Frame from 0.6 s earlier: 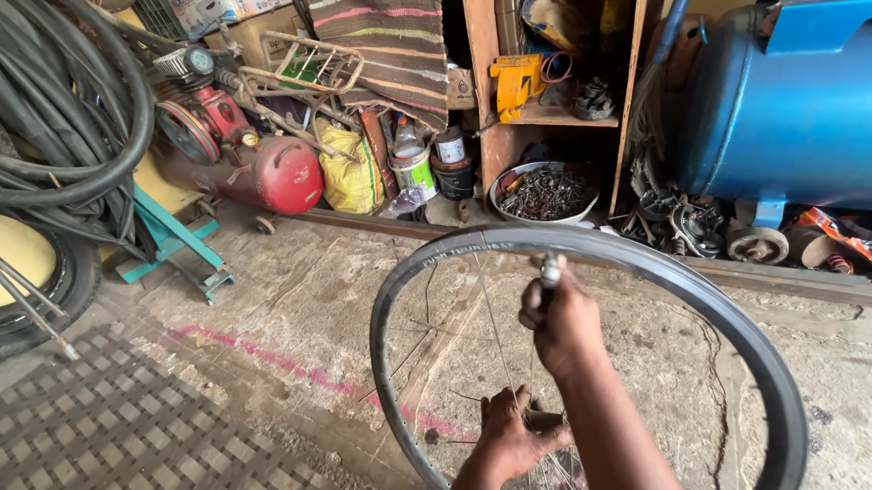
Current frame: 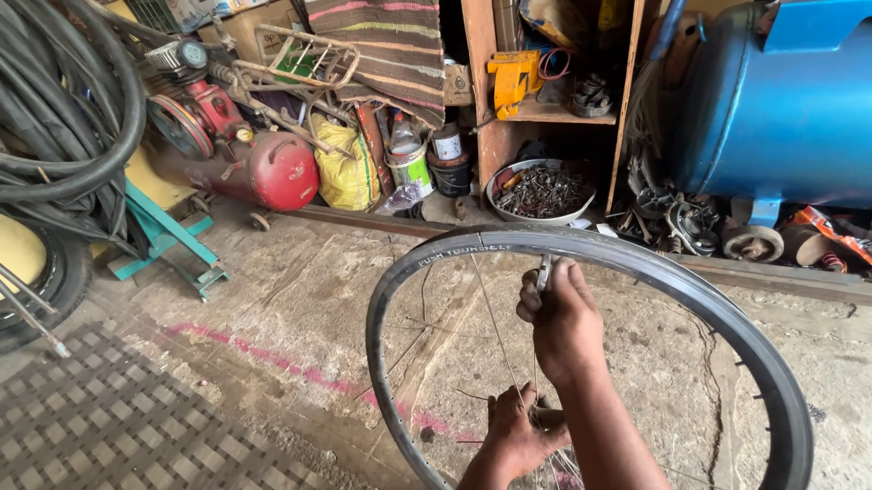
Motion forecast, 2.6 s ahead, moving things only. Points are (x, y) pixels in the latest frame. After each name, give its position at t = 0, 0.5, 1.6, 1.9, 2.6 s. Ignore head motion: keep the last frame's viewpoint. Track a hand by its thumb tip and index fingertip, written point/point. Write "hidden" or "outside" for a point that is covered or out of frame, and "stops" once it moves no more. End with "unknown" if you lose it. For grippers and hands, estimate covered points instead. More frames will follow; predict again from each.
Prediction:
black bicycle wheel with loose spokes: (548, 416) (549, 418) (494, 427) (510, 439) outside
left hand: (581, 432)/(529, 389) (577, 431)/(529, 393) (513, 432)/(479, 428) (530, 446)/(494, 445) (516, 381)/(480, 353)

